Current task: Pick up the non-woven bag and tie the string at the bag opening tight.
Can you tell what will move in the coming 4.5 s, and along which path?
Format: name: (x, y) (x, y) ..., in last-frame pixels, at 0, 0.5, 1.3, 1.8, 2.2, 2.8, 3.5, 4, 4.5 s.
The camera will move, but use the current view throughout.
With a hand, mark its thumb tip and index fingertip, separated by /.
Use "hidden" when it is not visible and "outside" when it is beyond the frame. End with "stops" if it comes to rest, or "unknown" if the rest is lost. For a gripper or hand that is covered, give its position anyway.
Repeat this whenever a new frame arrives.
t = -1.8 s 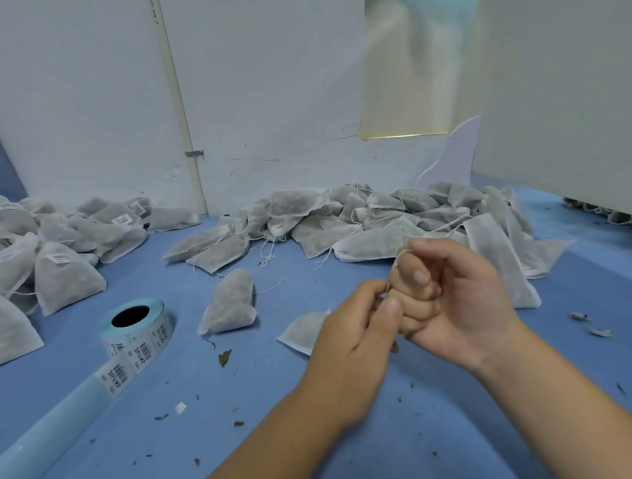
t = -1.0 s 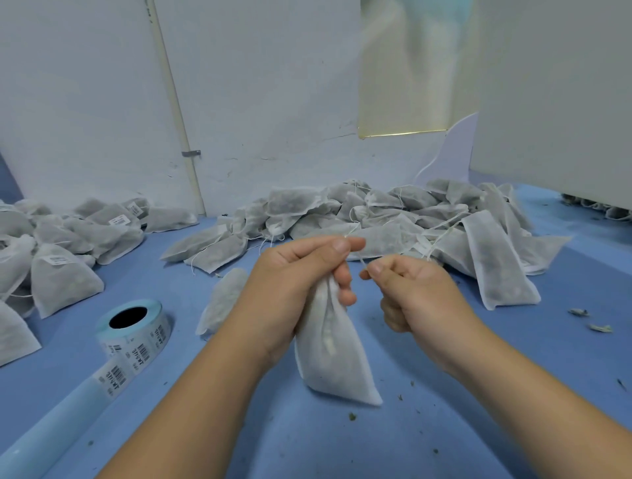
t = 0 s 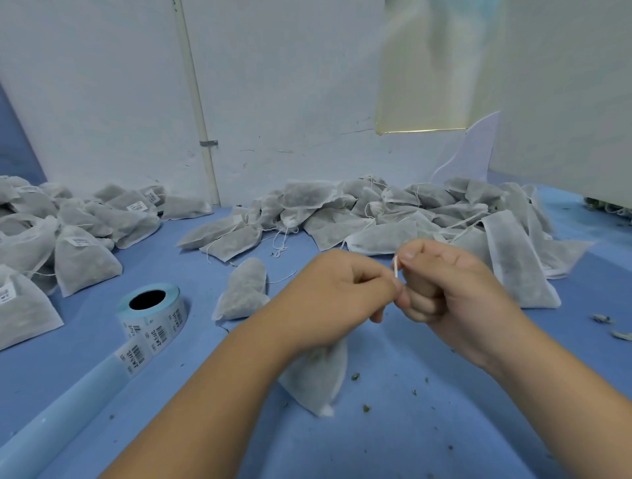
white non-woven drawstring bag: (316, 370) (335, 385) (301, 390) (279, 389) (283, 384) (296, 371) (298, 363) (305, 386) (319, 390)
left hand: (397, 281)/(409, 309) (363, 273)/(367, 287) (375, 291)/(378, 314) (378, 312)/(374, 326) (383, 310)/(359, 320) (365, 270)/(356, 293) (371, 277)/(364, 291) (369, 273)/(362, 301) (372, 271)/(368, 293)
right hand: (401, 258)/(400, 272) (381, 272)/(378, 271) (377, 303)/(372, 310) (368, 323)/(372, 330) (378, 323)/(376, 329) (363, 290)/(368, 277) (365, 291)/(362, 306) (361, 287)/(364, 304) (372, 288)/(368, 295)

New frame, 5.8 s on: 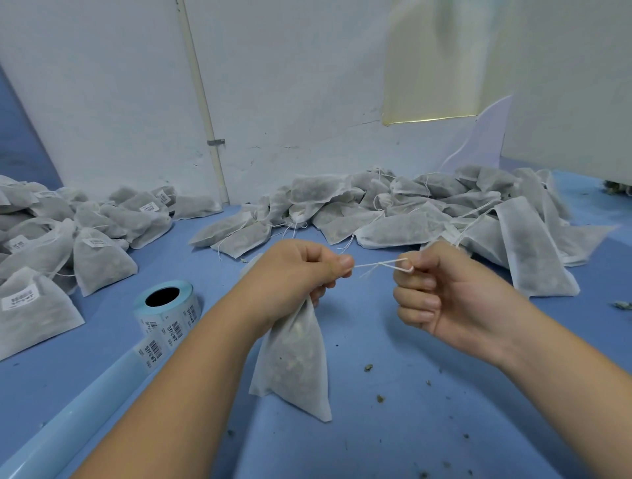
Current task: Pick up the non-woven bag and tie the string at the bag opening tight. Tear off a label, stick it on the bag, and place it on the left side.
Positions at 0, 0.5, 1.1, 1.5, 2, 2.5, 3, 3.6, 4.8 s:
white non-woven drawstring bag: (294, 358) (318, 357) (358, 307) (310, 336) (73, 321) (73, 359) (84, 364) (101, 367) (95, 376)
blue roll of barcode labels: (166, 309) (166, 309) (166, 309) (166, 309) (166, 309) (166, 309) (166, 309) (164, 309) (145, 311)
left hand: (356, 259)/(348, 282) (363, 321)/(344, 337) (366, 234)/(347, 273) (328, 290)/(347, 314) (86, 296)/(104, 294) (100, 326)/(120, 325) (105, 336)/(126, 332) (115, 333)/(136, 338) (116, 340)/(108, 353)
right hand: (407, 265)/(413, 272) (422, 247)/(442, 257) (371, 291)/(375, 300) (329, 327)/(302, 305) (215, 344)/(192, 344) (145, 347)/(151, 346) (134, 351)/(143, 357) (154, 352)/(141, 362) (139, 351)/(147, 363)

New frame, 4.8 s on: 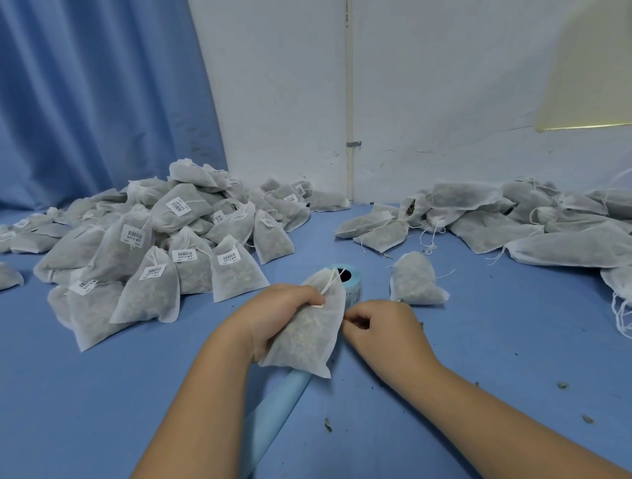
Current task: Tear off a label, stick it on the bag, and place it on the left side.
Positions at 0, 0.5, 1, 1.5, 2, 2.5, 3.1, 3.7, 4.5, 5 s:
white non-woven drawstring bag: (310, 328) (316, 331) (311, 332) (305, 320) (310, 310) (381, 326) (388, 337) (394, 308) (396, 316) (395, 317)
white barcode label: hidden hidden hidden (396, 327) (412, 321) (485, 276) (472, 294) (463, 306) (448, 302) (439, 300)
left hand: (323, 303)/(320, 312) (328, 306)/(321, 311) (325, 309)/(321, 316) (323, 298)/(336, 310) (336, 287)/(343, 293) (413, 297)/(421, 301) (439, 331)/(426, 310) (437, 321)/(428, 284) (436, 332)/(463, 280) (433, 294)/(434, 276)
right hand: (338, 316)/(340, 327) (339, 319)/(341, 333) (349, 325)/(352, 332) (407, 328)/(410, 336) (425, 325)/(432, 335) (505, 290)/(507, 296) (489, 303)/(487, 292) (463, 323)/(458, 297) (444, 332)/(426, 297) (471, 288)/(484, 267)

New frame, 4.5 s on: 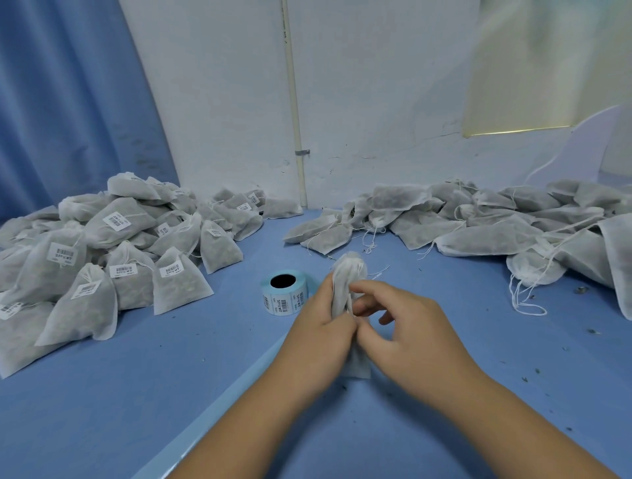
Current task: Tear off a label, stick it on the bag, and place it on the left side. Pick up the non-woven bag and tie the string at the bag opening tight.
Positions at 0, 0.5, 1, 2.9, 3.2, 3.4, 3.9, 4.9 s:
white non-woven drawstring bag: (349, 314) (349, 316) (353, 325) (243, 188) (244, 202) stops
white barcode label: (358, 294) (351, 293) (362, 303) (219, 155) hidden hidden hidden hidden
left hand: (347, 321)/(369, 273) (344, 288)/(347, 271) (355, 288)/(360, 295) (190, 221)/(196, 224) (222, 213)/(227, 216) (271, 212)/(276, 213) (430, 249)/(438, 239) (418, 267)/(431, 260)
right hand: (353, 321)/(337, 291) (368, 280)/(380, 261) (353, 313)/(356, 313) (232, 202)/(232, 193) (253, 220)/(247, 221) (304, 229)/(297, 229) (460, 289)/(443, 279) (471, 253)/(465, 237)

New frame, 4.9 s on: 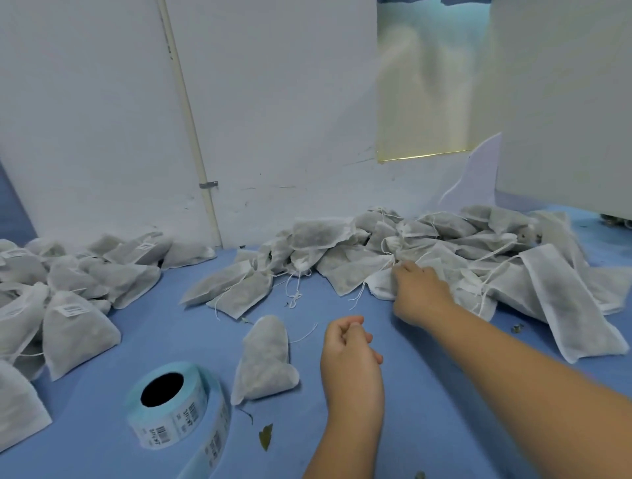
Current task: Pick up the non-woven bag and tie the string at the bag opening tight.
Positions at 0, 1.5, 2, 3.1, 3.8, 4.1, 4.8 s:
white non-woven drawstring bag: (410, 277) (378, 392) (365, 362) (404, 338) (436, 401) (434, 419) (415, 414)
left hand: (350, 329)/(364, 319) (408, 344)/(418, 347) (378, 315)/(377, 333) (460, 330)/(445, 329) (464, 290)/(475, 315) (462, 300)/(496, 320) (446, 304)/(479, 312)
right hand: (405, 295)/(396, 275) (422, 326)/(406, 316) (426, 337)/(412, 351) (477, 288)/(532, 311) (449, 301)/(451, 315) (453, 286)/(475, 307) (441, 291)/(450, 312)

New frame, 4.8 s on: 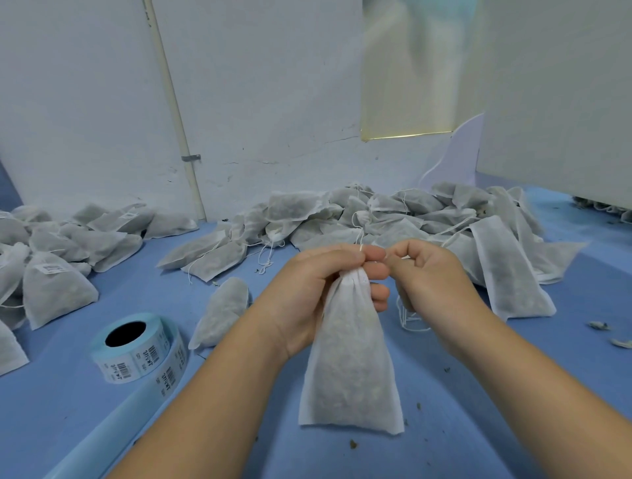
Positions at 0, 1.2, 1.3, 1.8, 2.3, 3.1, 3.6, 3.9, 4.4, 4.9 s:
white non-woven drawstring bag: (351, 360) (296, 363) (291, 367) (281, 385) (280, 390) (269, 392) (274, 390) (278, 384) (273, 379) (275, 377)
left hand: (368, 257)/(390, 262) (358, 283)/(345, 309) (360, 290)/(362, 315) (329, 289)/(332, 302) (321, 294)/(320, 304) (339, 306)/(338, 322) (343, 311)/(344, 321) (351, 311)/(335, 321) (346, 299)/(344, 313) (340, 289)/(338, 307)
right hand: (377, 251)/(380, 268) (366, 283)/(368, 289) (364, 284)/(366, 292) (371, 261)/(367, 259) (331, 296)/(330, 302) (348, 314)/(340, 322) (353, 317)/(347, 323) (355, 315)/(355, 322) (351, 294)/(337, 275) (335, 296)/(339, 295)

